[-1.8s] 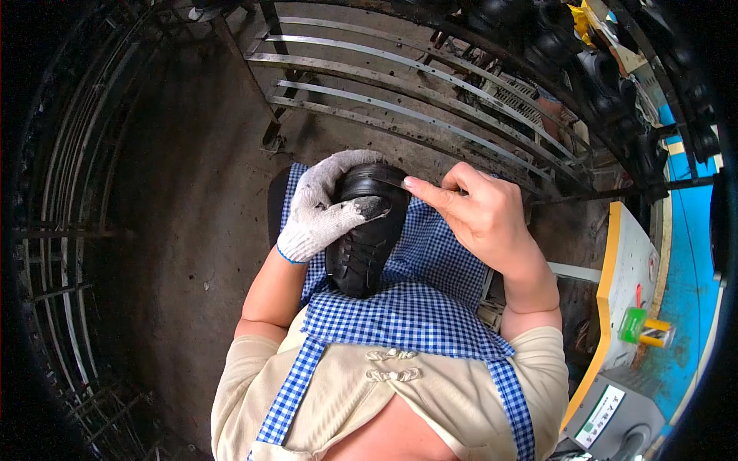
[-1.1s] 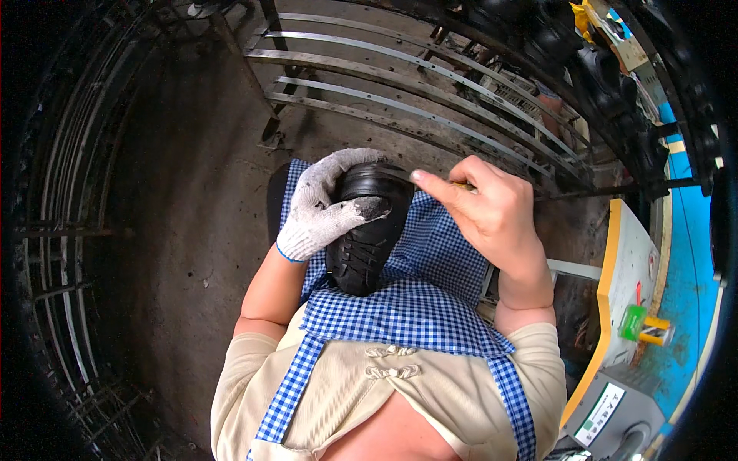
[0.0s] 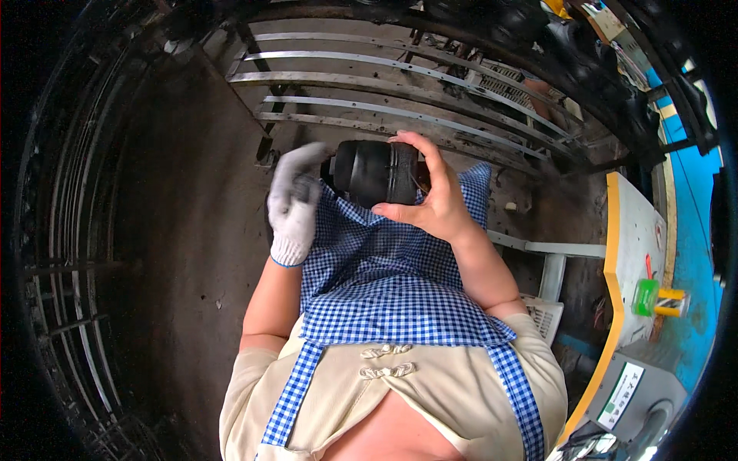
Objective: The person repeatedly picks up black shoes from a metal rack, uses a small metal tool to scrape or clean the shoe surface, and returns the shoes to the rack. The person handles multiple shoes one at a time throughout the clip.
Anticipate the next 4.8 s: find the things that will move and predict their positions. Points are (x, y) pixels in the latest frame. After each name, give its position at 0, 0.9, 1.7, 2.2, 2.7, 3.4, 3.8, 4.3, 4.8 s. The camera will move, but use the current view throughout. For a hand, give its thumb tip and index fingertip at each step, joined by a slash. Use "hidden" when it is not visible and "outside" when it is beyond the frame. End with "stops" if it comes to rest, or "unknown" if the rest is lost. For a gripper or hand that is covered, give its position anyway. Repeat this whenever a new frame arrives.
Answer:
black leather shoe: (371, 174) (346, 173) (336, 172) (332, 166) (375, 168) (380, 186) (369, 198) (352, 205) (327, 110)
small yellow-handled knife: (422, 191) (406, 176) (368, 197) (417, 199) (437, 108) (482, 125) (473, 145) hidden hidden
left hand: (324, 172)/(319, 149) (368, 203)/(366, 181) (367, 203)/(362, 188) (339, 188)/(343, 171) (313, 159)/(313, 129) (298, 214)/(273, 155) (281, 207)/(263, 152) (275, 203)/(259, 149) (365, 257)/(349, 206)
right hand: (376, 214)/(402, 135) (389, 172)/(395, 164) (380, 179)/(388, 169) (397, 213)/(398, 199) (398, 168)/(409, 117) (500, 150)/(445, 144) (489, 193)/(437, 164) (456, 222)/(414, 186) (383, 182)/(372, 145)

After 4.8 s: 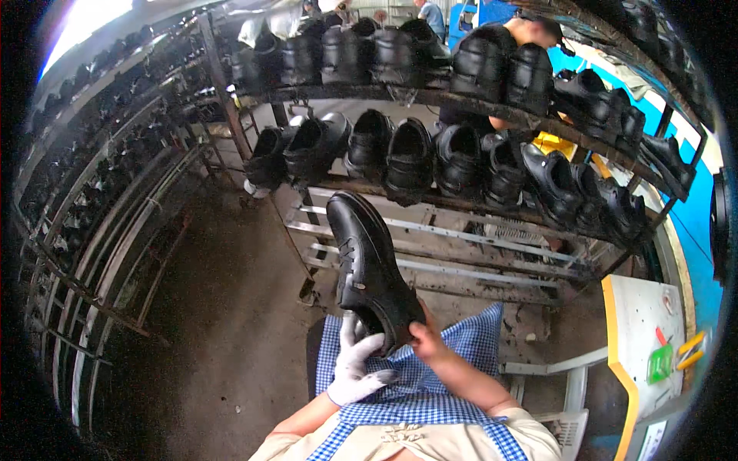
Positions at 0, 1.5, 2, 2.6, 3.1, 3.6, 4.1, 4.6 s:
black leather shoe: (669, 161) (669, 161) (669, 161) (669, 161) (699, 184) (614, 300) (403, 325) (402, 317)
left hand: (391, 374)/(382, 339) (260, 8)/outside (371, 318)/(379, 304) (390, 346)/(395, 336) (395, 347)/(400, 335) (409, 328)/(414, 317) (376, 300)/(397, 296) (411, 337)/(415, 312)
right hand: (408, 324)/(402, 297) (440, 315)/(444, 312) (584, 283)/(566, 282) (673, 185)/(691, 199) (696, 190)/(710, 212) (605, 348)/(656, 322) (410, 342)/(422, 284) (432, 328)/(428, 315)

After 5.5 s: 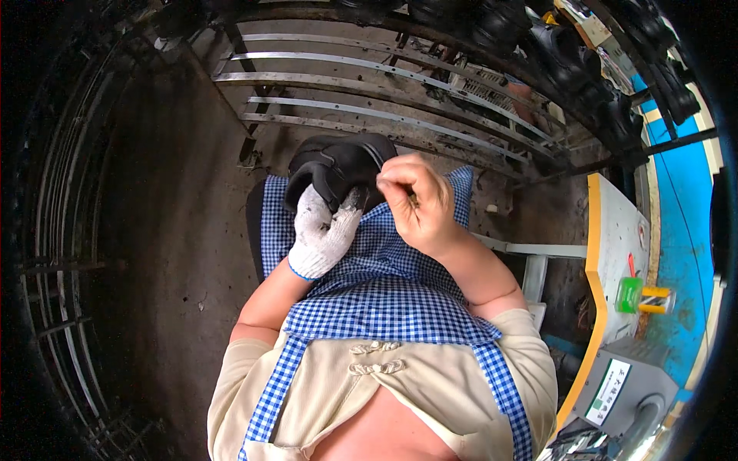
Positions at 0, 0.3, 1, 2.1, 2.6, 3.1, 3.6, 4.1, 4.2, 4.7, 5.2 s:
black leather shoe: (340, 169) (325, 136) (348, 149) (334, 224) (333, 226) (333, 227) (349, 239) (347, 244) (347, 246) (347, 240) (315, 179)
small yellow-handled knife: (411, 197) (430, 174) hidden (367, 178) (366, 174) (372, 176) (381, 220) (376, 227) (378, 223) (392, 209) (422, 189)
left hand: (352, 190)/(354, 164) (309, 148)/(312, 127) (278, 183)/(271, 151) (341, 200)/(328, 147) (341, 199)/(328, 150) (342, 197)/(330, 154) (381, 223)/(377, 176) (382, 225)/(379, 185) (380, 224)/(380, 185) (370, 224)/(367, 179) (218, 142)/(253, 124)
right hand: (373, 186)/(389, 176) (395, 181)/(396, 167) (419, 185)/(392, 177) (399, 195)/(365, 177) (394, 193)/(365, 175) (397, 192)/(380, 165) (419, 208)/(421, 203) (409, 217)/(414, 211) (409, 215)/(411, 206) (415, 215)/(415, 204) (387, 245)/(400, 191)

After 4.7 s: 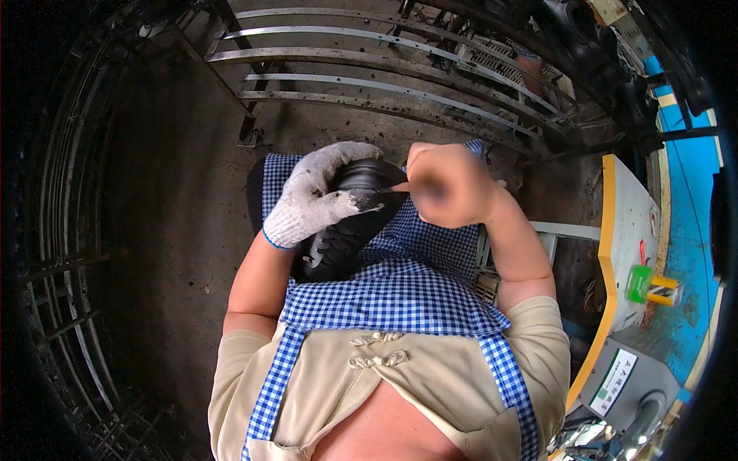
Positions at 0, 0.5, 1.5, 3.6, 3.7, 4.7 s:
black leather shoe: (349, 222) (310, 157) (379, 131) (302, 172) (302, 173) (317, 165)
small yellow-handled knife: (398, 188) (430, 166) (483, 130) (343, 174) (343, 176) (348, 179)
left hand: (373, 206)/(369, 156) (206, 125)/(245, 103) (275, 148)/(288, 143) (338, 193)/(338, 176) (337, 194)/(338, 178) (343, 212)/(360, 192)
right hand: (423, 195)/(423, 183) (393, 224)/(406, 167) (450, 152)/(450, 133) (369, 170)/(353, 152) (369, 170)/(353, 153) (374, 157)/(368, 146)

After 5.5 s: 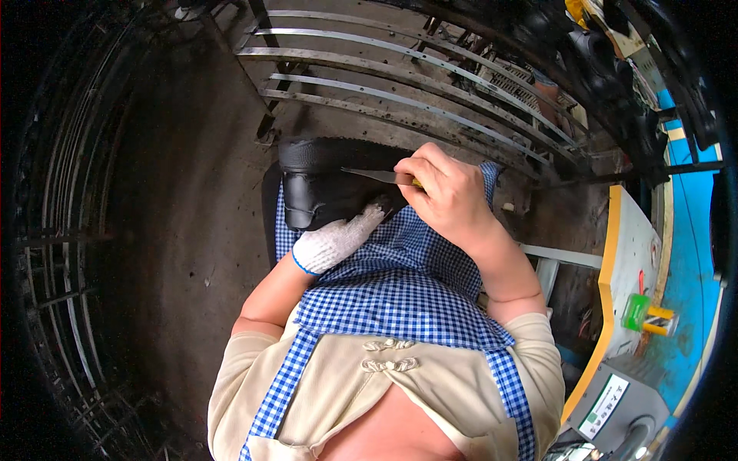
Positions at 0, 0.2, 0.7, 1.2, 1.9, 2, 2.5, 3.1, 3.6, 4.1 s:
small yellow-handled knife: (390, 177) (385, 179) (395, 179) (386, 188) (389, 186) (384, 190) (402, 167) (394, 183) (401, 175) (386, 191)
left hand: (374, 216)/(383, 202) (370, 222)/(381, 204) (368, 229)/(383, 205) (370, 230)/(381, 215) (363, 233)/(384, 215) (368, 229)/(386, 213) (359, 234)/(381, 213) (364, 235)/(380, 214) (366, 239)/(382, 220) (373, 235)/(382, 218)
right hand: (408, 182)/(405, 173) (403, 180)/(408, 172) (406, 185)/(409, 176) (403, 189)/(408, 179) (410, 189)/(408, 177) (407, 190)/(406, 178) (412, 172)/(417, 163) (403, 193)/(408, 183) (408, 183)/(414, 176) (409, 193)/(407, 182)

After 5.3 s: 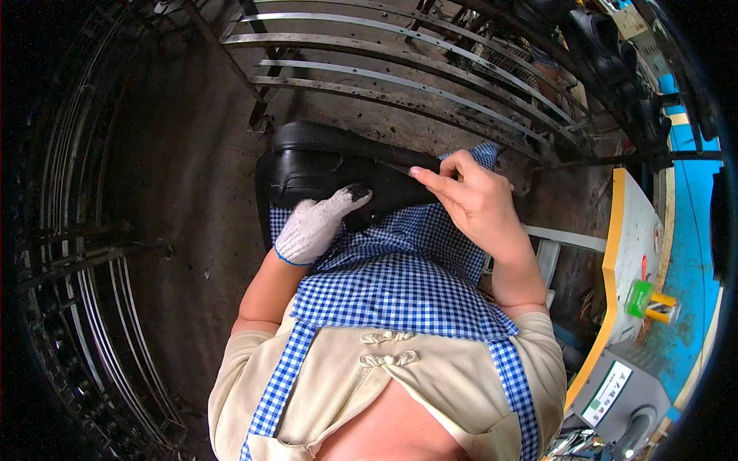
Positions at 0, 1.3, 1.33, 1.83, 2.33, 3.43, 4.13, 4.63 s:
black leather shoe: (352, 173) (340, 174) (340, 174) (340, 169) (358, 167) (351, 167) (342, 170) (370, 169)
small yellow-handled knife: (409, 171) (385, 177) (382, 175) (373, 181) (460, 136) (410, 167) (382, 150) (489, 166)
left hand: (334, 222)/(361, 194) (349, 222)/(366, 201) (354, 222)/(366, 205) (349, 218)/(372, 196) (335, 218)/(360, 191) (341, 208)/(353, 168) (360, 198)/(361, 174) (331, 210)/(346, 169)
right hand: (434, 189)/(418, 171) (403, 180)/(397, 160) (400, 178)/(393, 160) (395, 164)/(396, 155) (443, 135)/(450, 122) (434, 184)/(411, 165) (403, 174)/(385, 153) (462, 181)/(480, 139)

